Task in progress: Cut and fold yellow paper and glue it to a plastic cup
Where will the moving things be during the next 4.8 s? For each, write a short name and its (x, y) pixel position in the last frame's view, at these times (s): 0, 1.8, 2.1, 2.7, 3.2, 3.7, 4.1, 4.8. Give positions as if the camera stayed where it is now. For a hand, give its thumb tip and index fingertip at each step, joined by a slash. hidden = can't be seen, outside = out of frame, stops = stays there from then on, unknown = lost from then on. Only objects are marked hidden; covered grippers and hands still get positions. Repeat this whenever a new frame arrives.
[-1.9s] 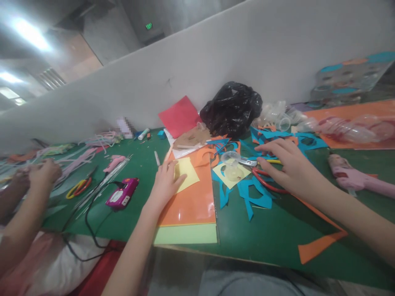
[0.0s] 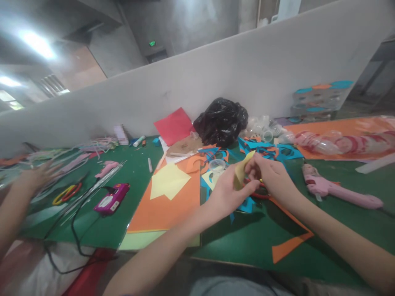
yellow paper sheet: (243, 169) (242, 173) (243, 170) (246, 170) (243, 167) (246, 169) (246, 170) (247, 176)
left hand: (257, 180)/(253, 171) (234, 173)/(236, 177) (235, 173)/(235, 179) (244, 177)/(242, 169) (242, 176)/(244, 176) (247, 177)/(246, 179) (247, 174)/(243, 184) (248, 176)/(242, 185)
right hand: (249, 154)/(251, 176) (242, 174)/(248, 180) unknown

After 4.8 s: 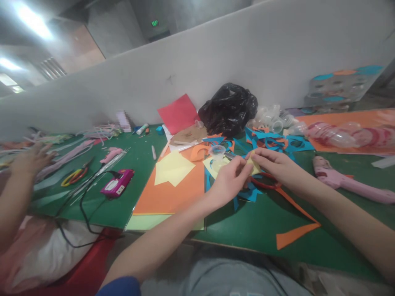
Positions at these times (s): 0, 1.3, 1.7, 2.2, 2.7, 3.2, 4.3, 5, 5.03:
yellow paper sheet: (253, 165) (252, 161) (247, 157) (247, 157) (246, 156) (251, 160) (257, 162) (256, 155) (256, 155)
left hand: (255, 164)/(247, 174) (252, 164)/(248, 172) (246, 161)/(243, 169) (245, 160)/(241, 170) (245, 160)/(241, 169) (251, 163)/(245, 172) (250, 166)/(254, 170) (247, 163)/(245, 163) (247, 163)/(246, 163)
right hand: (248, 156)/(249, 163) (245, 160)/(251, 168) (245, 164)/(257, 172) (245, 164)/(259, 174) (246, 160)/(257, 171) (248, 157)/(253, 165) (253, 148)/(258, 157) (244, 168)/(250, 172) (244, 168)/(250, 172)

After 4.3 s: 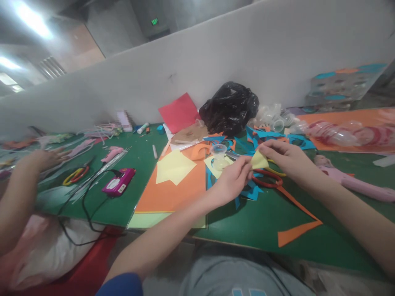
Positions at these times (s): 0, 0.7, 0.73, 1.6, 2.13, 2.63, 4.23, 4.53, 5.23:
yellow paper sheet: (259, 160) (257, 154) (258, 154) (263, 157) (256, 156) (257, 156) (225, 140) (209, 130) (234, 105)
scissors with red and yellow handles: (262, 173) (262, 173) (262, 173) (262, 173) (262, 173) (262, 173) (280, 141) (270, 154) (266, 154)
left hand: (252, 164)/(255, 169) (248, 161)/(247, 161) (249, 161)/(247, 161) (257, 165)/(253, 165) (258, 166)/(251, 166) (257, 165)/(253, 167) (227, 140)/(225, 147) (214, 135)/(209, 140) (240, 119)/(235, 120)
right hand: (255, 147)/(260, 156) (246, 166)/(252, 171) (246, 166)/(252, 171) (261, 166)/(272, 173) (257, 166)/(259, 167) (254, 159)/(262, 170) (270, 140)/(271, 159) (262, 155)/(261, 170) (249, 155)/(251, 165)

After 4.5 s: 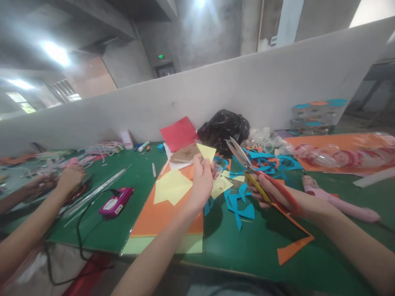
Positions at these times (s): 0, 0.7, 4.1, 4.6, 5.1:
yellow paper sheet: (207, 153) (228, 134) (238, 145) stops
left hand: (212, 157)/(207, 162) (233, 145)/(229, 146) (241, 156)/(233, 165) (242, 158)/(234, 167) (239, 155)/(234, 161)
right hand: (253, 177)/(255, 191) (243, 176)/(246, 186) (243, 176)/(254, 185) unknown

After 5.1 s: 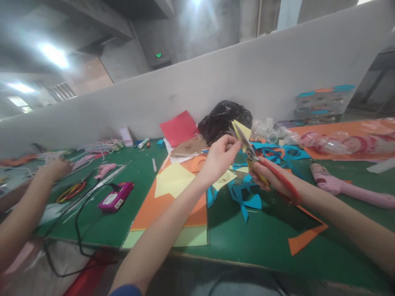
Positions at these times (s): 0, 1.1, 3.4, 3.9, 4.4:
yellow paper sheet: (242, 132) (241, 135) (238, 142) stops
left hand: (242, 142)/(237, 149) (242, 143)/(238, 150) (239, 153)/(236, 157) (242, 152)/(238, 157) (237, 146)/(234, 152)

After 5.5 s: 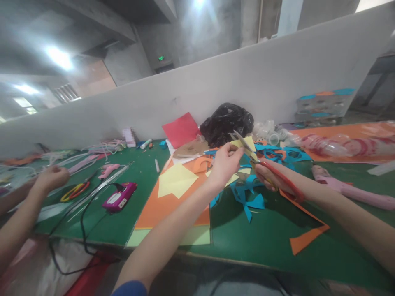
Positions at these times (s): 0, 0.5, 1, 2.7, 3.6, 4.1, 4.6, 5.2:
yellow paper sheet: (244, 145) (246, 146) (237, 144) hidden (230, 140) (230, 135) (238, 134) (249, 153)
left hand: (244, 149)/(240, 155) (247, 150)/(243, 155) (242, 147)/(239, 152) (246, 152)/(246, 152) (229, 143)/(231, 141) (231, 140)/(234, 134) (236, 132)/(242, 135) (253, 151)/(254, 154)

